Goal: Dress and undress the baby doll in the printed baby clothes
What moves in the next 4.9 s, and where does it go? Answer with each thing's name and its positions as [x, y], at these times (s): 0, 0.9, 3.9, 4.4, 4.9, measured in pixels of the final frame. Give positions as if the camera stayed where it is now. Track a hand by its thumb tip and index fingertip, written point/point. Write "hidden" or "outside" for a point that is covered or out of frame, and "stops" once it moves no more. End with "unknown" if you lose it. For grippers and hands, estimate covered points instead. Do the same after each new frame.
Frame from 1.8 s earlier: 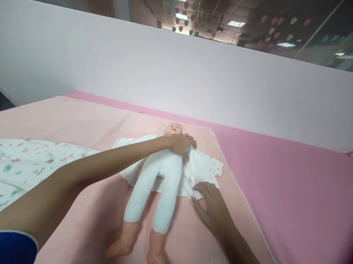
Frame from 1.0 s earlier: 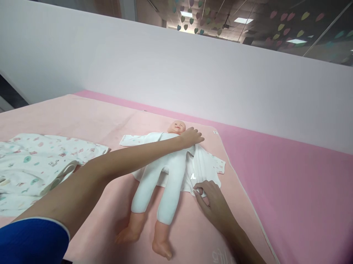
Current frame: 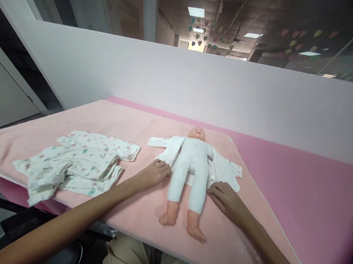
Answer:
white open-front baby shirt: [221, 169] [222, 166] hidden [223, 164] [228, 166]
left hand: [168, 175]/[168, 177] [172, 173]/[173, 172] unknown
right hand: [211, 192]/[206, 194] [208, 182]/[214, 190] unknown

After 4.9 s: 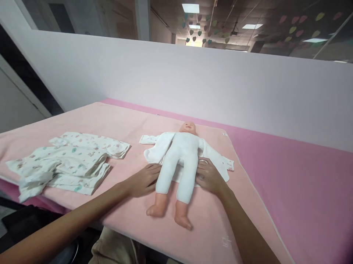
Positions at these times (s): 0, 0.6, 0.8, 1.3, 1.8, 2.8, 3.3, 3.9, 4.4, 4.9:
white open-front baby shirt: [214, 158] [211, 157] [209, 163] [210, 163] [212, 164] [212, 168] [211, 168] stops
left hand: [163, 181]/[168, 180] [150, 160]/[150, 159] [151, 153]/[145, 152] [145, 150]/[141, 156] [149, 148]/[150, 143] [174, 131]/[172, 134] [175, 134]/[174, 136] [175, 134]/[174, 134] [173, 132]/[171, 135] [173, 141]/[174, 133]
right hand: [196, 173]/[192, 177] [205, 164]/[208, 172] [220, 163]/[223, 167] [221, 168]/[228, 173] [225, 167]/[232, 167] [203, 138]/[204, 143] [198, 140]/[196, 135] [196, 140]/[194, 138] [199, 138]/[200, 142] [197, 147]/[195, 137]

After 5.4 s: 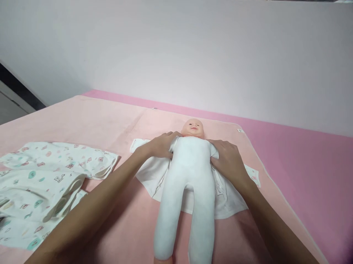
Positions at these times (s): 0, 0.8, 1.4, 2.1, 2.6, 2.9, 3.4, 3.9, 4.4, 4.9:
white open-front baby shirt: [227, 194] [235, 185] [238, 201] stops
pink-printed baby pants: [78, 157] [78, 157] [78, 157] [56, 160] hidden outside outside hidden [207, 192] [202, 187]
left hand: [174, 155]/[182, 136] [176, 151]/[176, 134] [131, 230]/[144, 206] [67, 171]/[77, 163] unknown
right hand: [215, 155]/[207, 141] [213, 153]/[211, 138] outside/[220, 243] outside unknown

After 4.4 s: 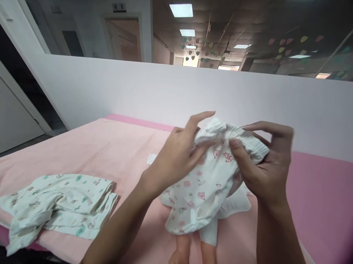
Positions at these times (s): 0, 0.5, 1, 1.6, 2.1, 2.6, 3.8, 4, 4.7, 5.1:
pink-printed baby pants: [208, 176] [206, 178] [207, 197] [216, 191] [199, 181] [200, 189] [209, 183] [208, 189] [223, 181] [223, 172]
left hand: [213, 140]/[218, 121] [214, 134]/[207, 134] [213, 143]/[202, 151] [232, 165]/[215, 164] [217, 141]/[205, 143] [208, 136]/[202, 147] [198, 173]/[199, 164] [201, 155]/[198, 155] [214, 159]/[211, 163] [217, 195]/[214, 179]
right hand: [230, 142]/[242, 130] [228, 142]/[236, 144] [236, 183]/[242, 185] [236, 182]/[230, 178] [213, 168]/[205, 161] [208, 189]/[201, 173] [218, 176]/[203, 165] [213, 225]/[201, 206] [233, 215]/[218, 195] [235, 185]/[217, 167]

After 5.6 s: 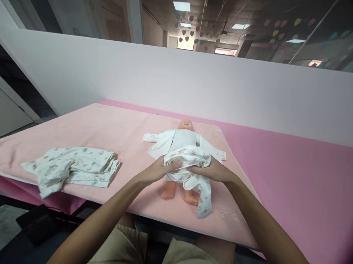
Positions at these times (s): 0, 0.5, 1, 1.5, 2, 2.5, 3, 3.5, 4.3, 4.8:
pink-printed baby pants: [189, 167] [180, 202] [175, 206] [186, 198] [190, 192] [191, 193] [190, 193] [187, 192] [184, 186] [184, 185]
left hand: [185, 162]/[190, 156] [165, 191]/[163, 184] [162, 191]/[166, 187] [165, 182]/[165, 175] [196, 166]/[189, 169] [189, 178]/[190, 174] [186, 176]/[186, 176] [187, 170]/[183, 169] [186, 169]/[188, 165] [183, 171]/[187, 168]
right hand: [188, 167]/[182, 155] [177, 186]/[171, 177] [172, 196]/[174, 180] [191, 188]/[191, 179] [195, 172]/[195, 177] [191, 167]/[190, 175] [195, 168]/[194, 178] [192, 185]/[187, 186] [189, 188]/[182, 181] [188, 175]/[181, 170]

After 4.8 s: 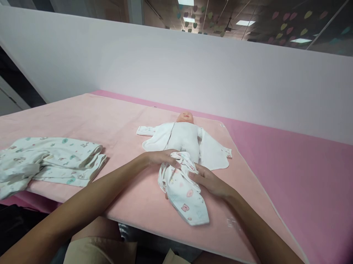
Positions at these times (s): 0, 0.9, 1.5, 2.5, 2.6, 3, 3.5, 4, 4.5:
pink-printed baby pants: [182, 186] [184, 190] [185, 184] [184, 187] [186, 190] [187, 191] [186, 183] [184, 178] [183, 176]
left hand: [182, 169]/[187, 165] [182, 183]/[186, 175] [185, 172]/[191, 168] [183, 183]/[188, 177] [185, 180]/[191, 174] [182, 189]/[189, 179] [184, 175]/[189, 169] [179, 177]/[188, 171] [183, 171]/[188, 170]
right hand: [188, 173]/[179, 167] [195, 164]/[184, 161] [198, 169]/[185, 164] [192, 175]/[184, 173] [192, 184]/[184, 180] [192, 184]/[189, 185] [193, 191]/[185, 186] [192, 175]/[180, 167] [193, 187]/[181, 170]

